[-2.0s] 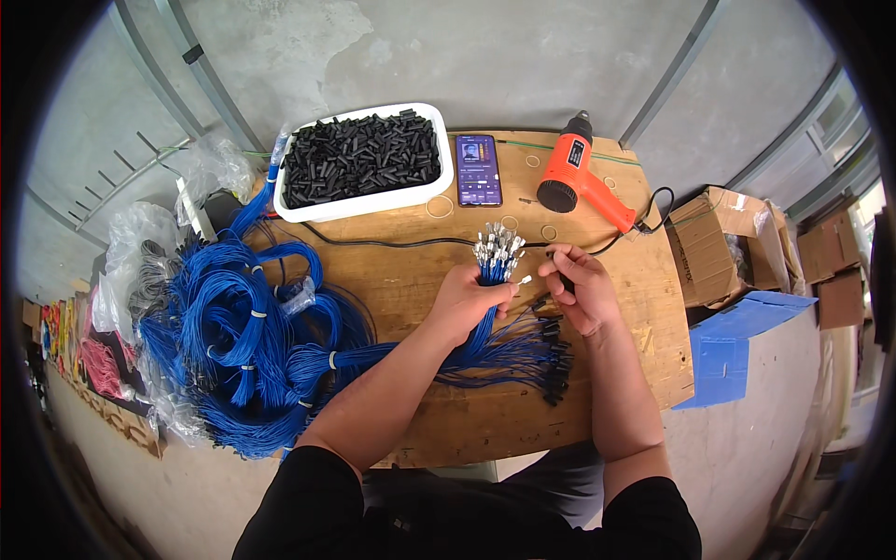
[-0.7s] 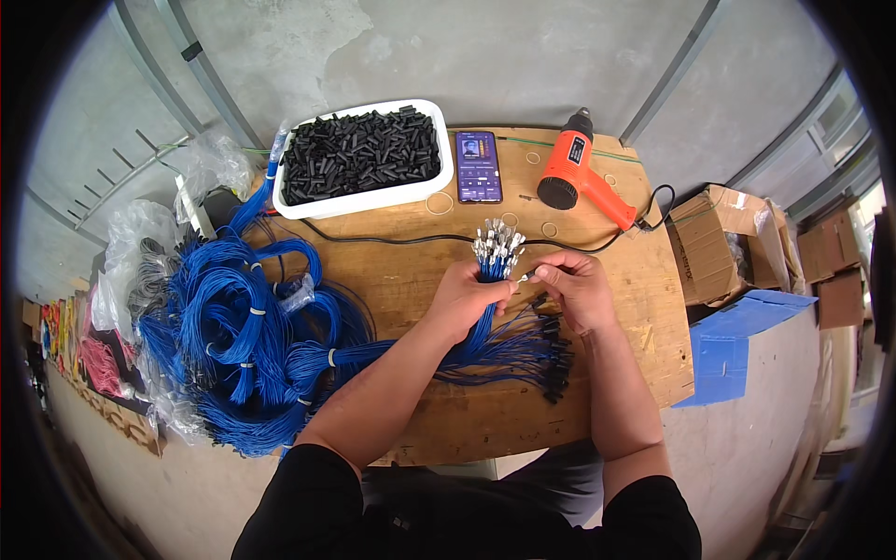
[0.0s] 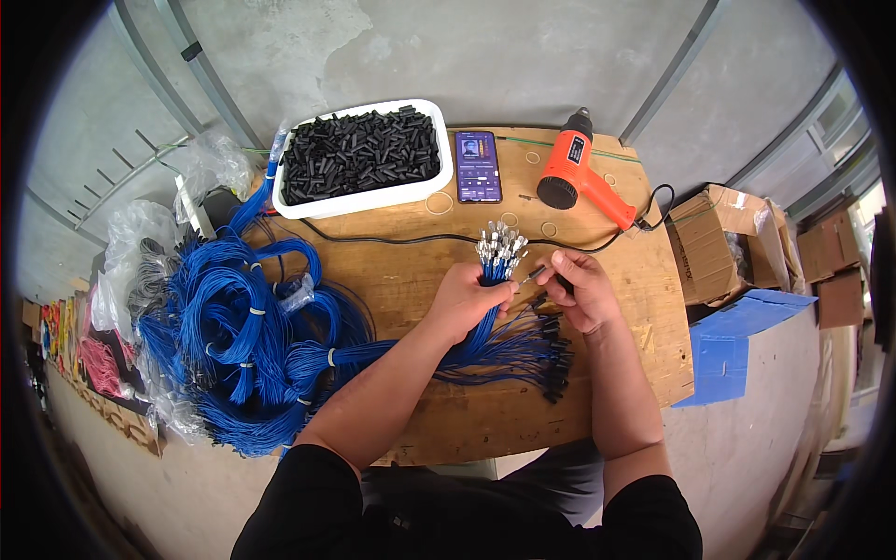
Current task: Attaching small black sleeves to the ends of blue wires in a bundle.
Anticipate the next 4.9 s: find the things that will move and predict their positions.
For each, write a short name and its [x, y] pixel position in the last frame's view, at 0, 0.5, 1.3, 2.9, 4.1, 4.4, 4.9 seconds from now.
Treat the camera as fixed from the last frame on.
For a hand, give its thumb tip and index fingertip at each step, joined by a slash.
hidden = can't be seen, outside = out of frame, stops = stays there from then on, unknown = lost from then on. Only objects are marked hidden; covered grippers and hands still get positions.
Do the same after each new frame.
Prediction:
right hand: [552, 257]/[543, 261] [548, 263]/[539, 268] [545, 265]/[534, 269] [538, 275]/[537, 272] [561, 250]/[549, 249] [554, 255]/[546, 254] [539, 269]/[538, 261]

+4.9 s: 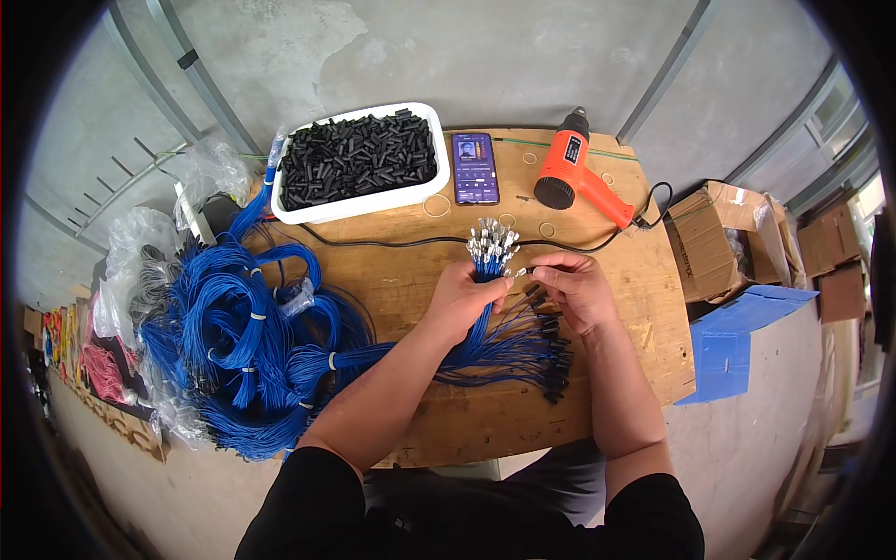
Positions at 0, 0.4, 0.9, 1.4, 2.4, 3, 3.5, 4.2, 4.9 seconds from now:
left hand: [509, 282]/[503, 287] [511, 285]/[506, 285] [512, 285]/[507, 287] [518, 287]/[510, 286] [521, 291]/[512, 286] [521, 295]/[512, 291] [521, 291]/[517, 289] [522, 287]/[519, 289] [515, 282]/[511, 286]
right hand: [538, 270]/[536, 261] [538, 268]/[533, 256] [538, 268]/[535, 263] [551, 256]/[541, 262] [546, 259]/[546, 261] [528, 280]/[527, 276] [543, 269]/[545, 269] [541, 273]/[540, 273] [559, 252]/[549, 242]

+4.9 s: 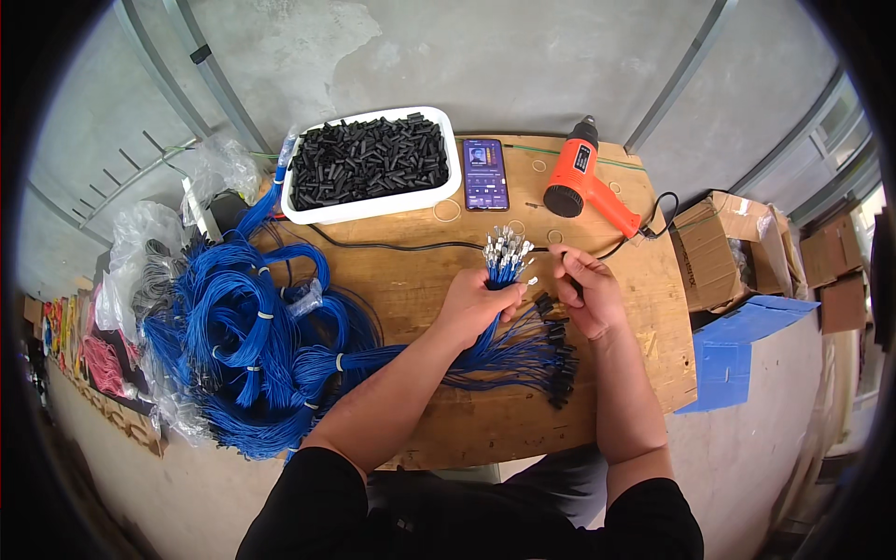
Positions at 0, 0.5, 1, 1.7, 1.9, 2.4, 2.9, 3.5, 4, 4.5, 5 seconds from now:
right hand: [568, 259]/[558, 249] [549, 272]/[547, 264] [546, 275]/[543, 265] [544, 277]/[541, 267] [544, 277]/[541, 270] [557, 265]/[549, 267] [551, 271]/[542, 277] [558, 262]/[551, 263] [546, 276]/[545, 276] [539, 279]/[539, 278] [572, 257]/[565, 247]

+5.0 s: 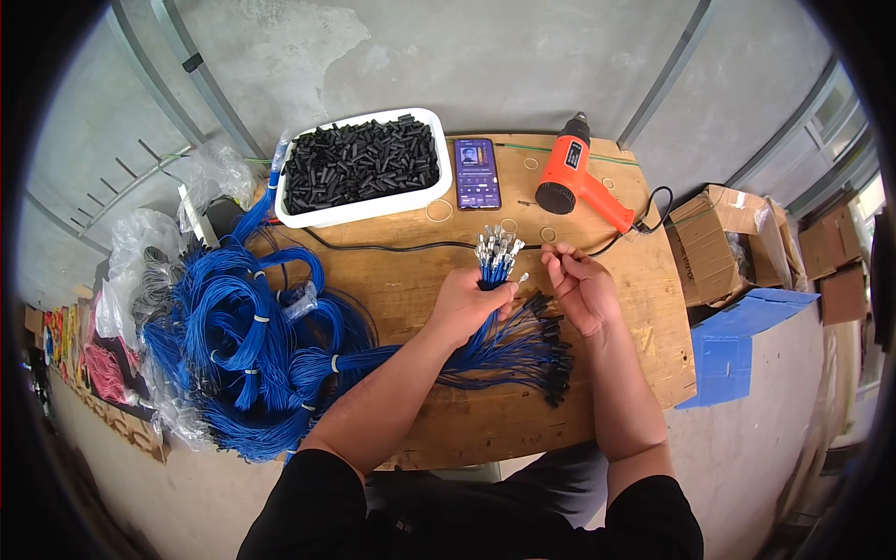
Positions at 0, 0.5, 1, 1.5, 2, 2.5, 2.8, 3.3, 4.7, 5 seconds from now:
right hand: [566, 254]/[559, 244] [553, 260]/[543, 263] [540, 272]/[536, 262] [541, 273]/[535, 260] [541, 273]/[539, 268] [548, 265]/[547, 262] [560, 257]/[550, 264] [553, 266]/[543, 271] [545, 274]/[550, 280] [541, 275]/[547, 282]

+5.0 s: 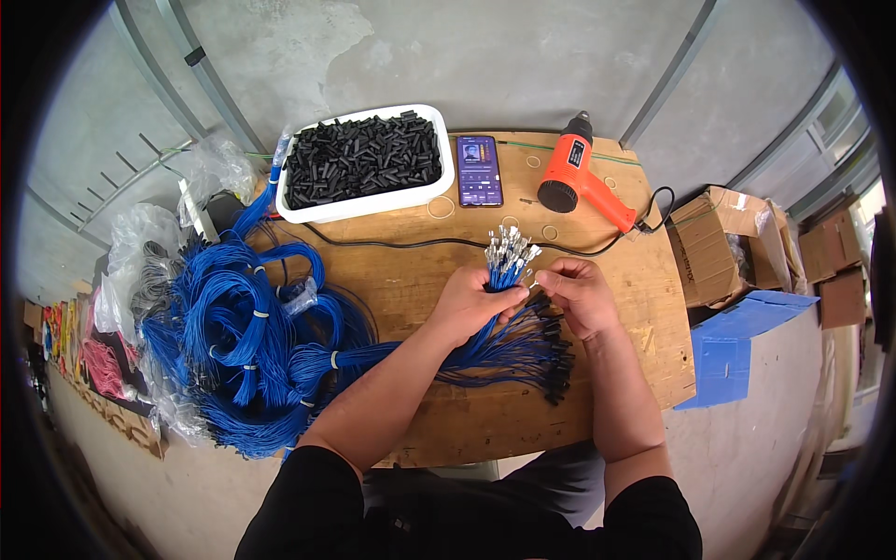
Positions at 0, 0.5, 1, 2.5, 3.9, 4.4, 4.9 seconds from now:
left hand: [526, 293]/[520, 295] [518, 285]/[513, 285] stops
right hand: [541, 273]/[547, 280] [563, 257]/[555, 243] [568, 253]/[563, 239] [552, 262]/[545, 252] [543, 273]/[539, 265] stops

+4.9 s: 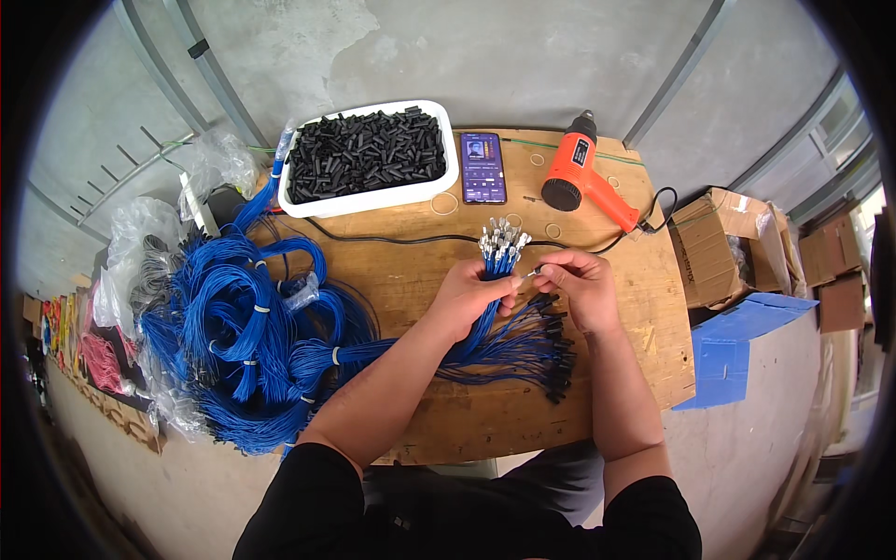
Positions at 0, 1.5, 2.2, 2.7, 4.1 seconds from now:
bundle of blue wires with metal terminals: [497, 267] [506, 274] [494, 269] [507, 269] [511, 311]
right hand: [546, 269]/[540, 262] [575, 242]/[561, 265] [533, 302]/[543, 301] [470, 203]/[471, 174] [362, 109]/[378, 110]

